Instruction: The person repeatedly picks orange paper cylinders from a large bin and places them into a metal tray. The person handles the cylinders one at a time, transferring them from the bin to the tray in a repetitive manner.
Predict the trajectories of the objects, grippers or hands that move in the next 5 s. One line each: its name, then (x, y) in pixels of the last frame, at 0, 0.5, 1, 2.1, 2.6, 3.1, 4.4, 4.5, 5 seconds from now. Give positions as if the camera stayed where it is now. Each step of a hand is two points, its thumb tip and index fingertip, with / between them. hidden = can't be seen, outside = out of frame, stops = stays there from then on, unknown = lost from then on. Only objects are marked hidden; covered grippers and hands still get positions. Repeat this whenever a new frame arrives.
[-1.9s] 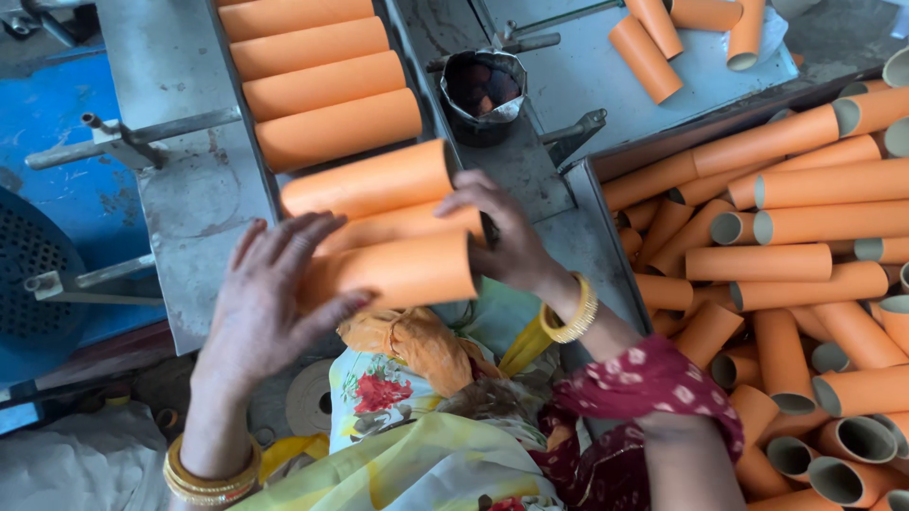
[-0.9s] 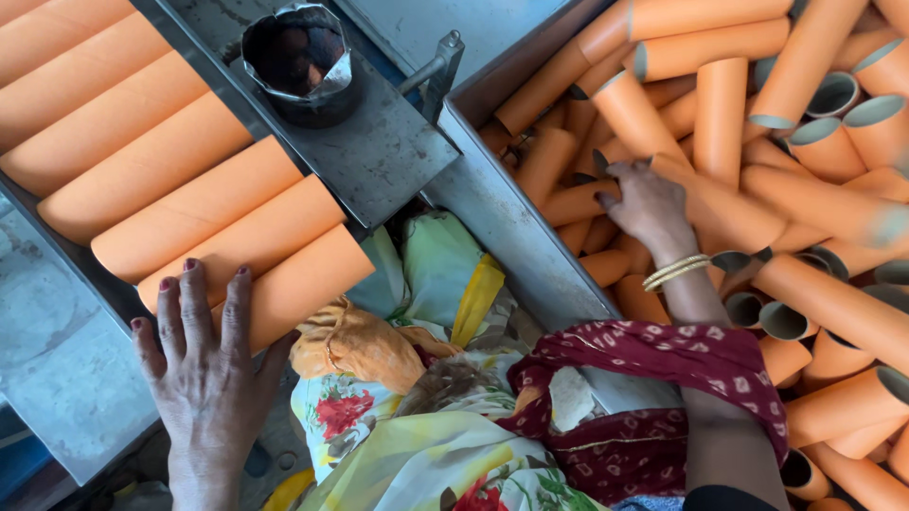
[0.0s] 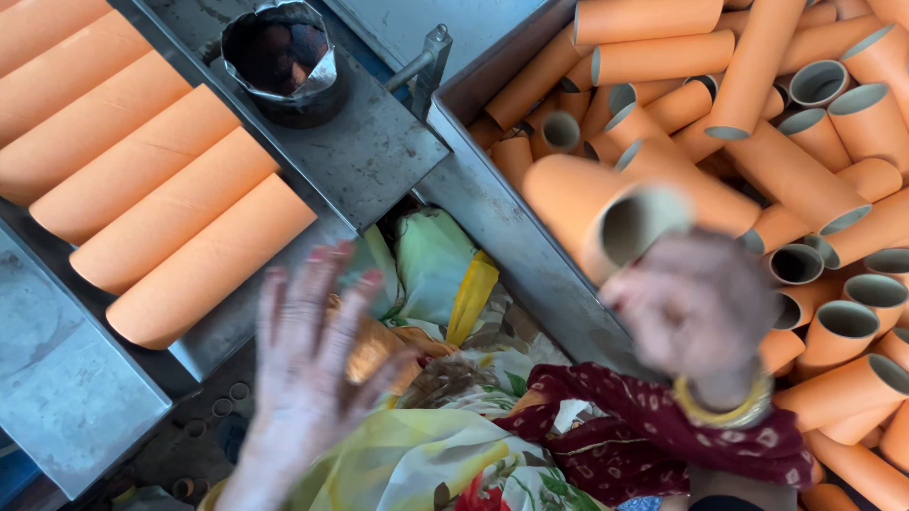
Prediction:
orange paper cylinder: (604, 213) (314, 283) (246, 247) (151, 189) stops
orange paper cylinder: hidden (617, 194) (622, 197) (504, 254) (260, 266) (109, 192) stops
orange paper cylinder: hidden (610, 235) (610, 235) (597, 223) (490, 280) (428, 333) (235, 249) (236, 250) (223, 247)
left hand: (410, 357)/(366, 272) (315, 330)/(260, 253) (263, 290)/(208, 240) (396, 351)/(350, 273) (258, 310)/(209, 237) (417, 401)/(383, 295) (241, 281)/(184, 234) stops
right hand: (627, 276)/(623, 279) (586, 192)/(598, 145) (660, 206)/(685, 220) (619, 290)/(620, 299) (512, 312)/(507, 307) (456, 395)/(459, 390) (549, 118)/(538, 107) (525, 130)/(533, 110) (622, 135)/(607, 127)

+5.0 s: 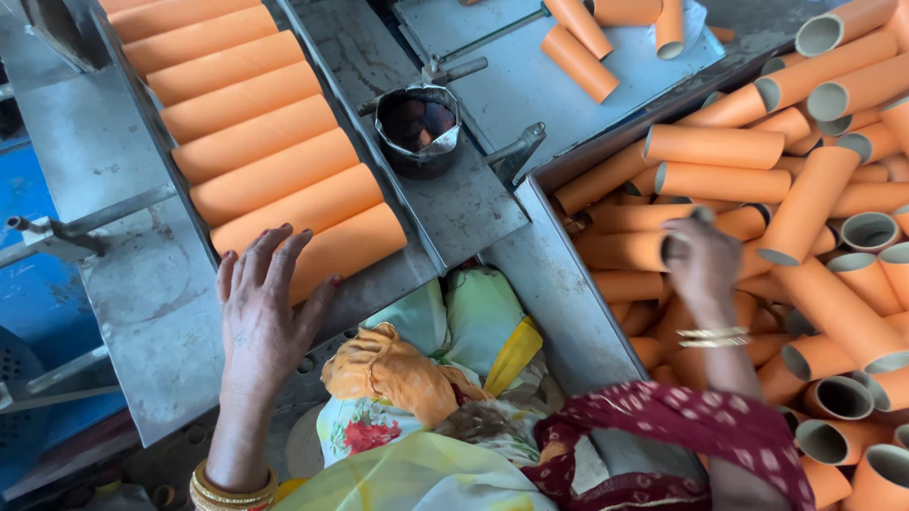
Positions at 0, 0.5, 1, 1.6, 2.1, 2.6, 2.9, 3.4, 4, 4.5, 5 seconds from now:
orange paper cylinder: (334, 251) (311, 194) (311, 194) (311, 194) (311, 194) (311, 194) (311, 194) (311, 194) hidden hidden hidden
pair of orange paper cylinders: (636, 236) (503, 256) (357, 274) (365, 258) (376, 237) (458, 214) stops
orange paper cylinder: hidden hidden hidden (674, 286) (687, 274) (562, 361) (383, 282) (360, 252) (384, 222) stops
orange paper cylinder: hidden hidden hidden (812, 332) (812, 332) (812, 332) (812, 332) (794, 342) (841, 333) (454, 311) (380, 258)
orange paper cylinder: hidden hidden hidden hidden outside outside outside outside (865, 308) (609, 355) (569, 356)
left hand: (333, 282)/(301, 232) (327, 278)/(292, 230) (376, 330)/(343, 247) (369, 311)/(330, 243) (380, 317)/(361, 258) (486, 396)/(497, 305) (355, 317)/(342, 243) (333, 297)/(312, 252) (414, 350)/(405, 282) (389, 351)/(397, 276) (429, 386)/(426, 294)
right hand: (679, 235)/(666, 225) (591, 266)/(589, 250) (440, 244)/(432, 220) (675, 278)/(716, 245) (677, 271)/(710, 265) (594, 393)/(624, 347) (795, 294)/(847, 280) (805, 355)/(860, 318) (899, 401)/outside (600, 380)/(595, 382) (578, 394)/(575, 396)

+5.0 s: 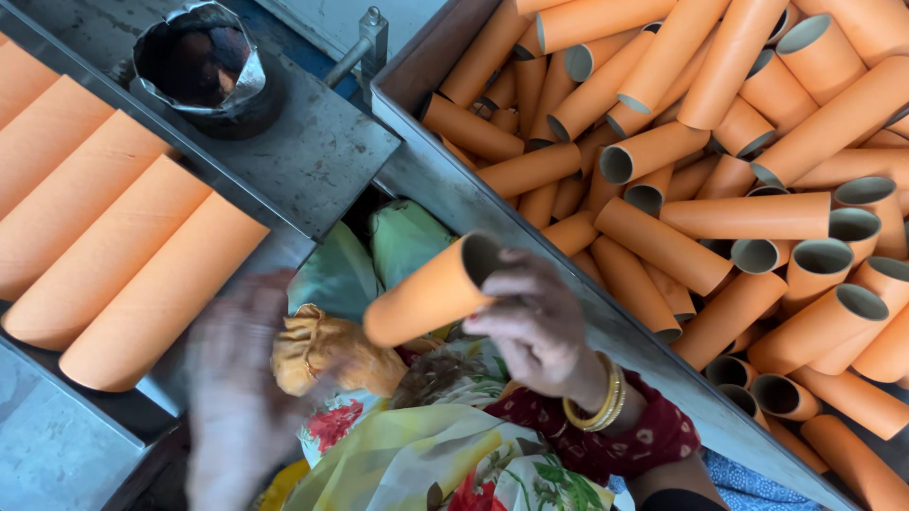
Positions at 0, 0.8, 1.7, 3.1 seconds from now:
orange paper cylinder: (433, 291) (218, 297) (139, 275) (139, 275)
pair of orange paper cylinders: (739, 258) (738, 252) (558, 257) (131, 344)
left hand: (342, 369)/(283, 284) (252, 324)/(181, 274) (419, 359)/(425, 330) (262, 348)/(197, 286)
right hand: (483, 314)/(472, 322) (733, 274)/(795, 205) (630, 267)/(632, 260) (465, 303)/(450, 280)

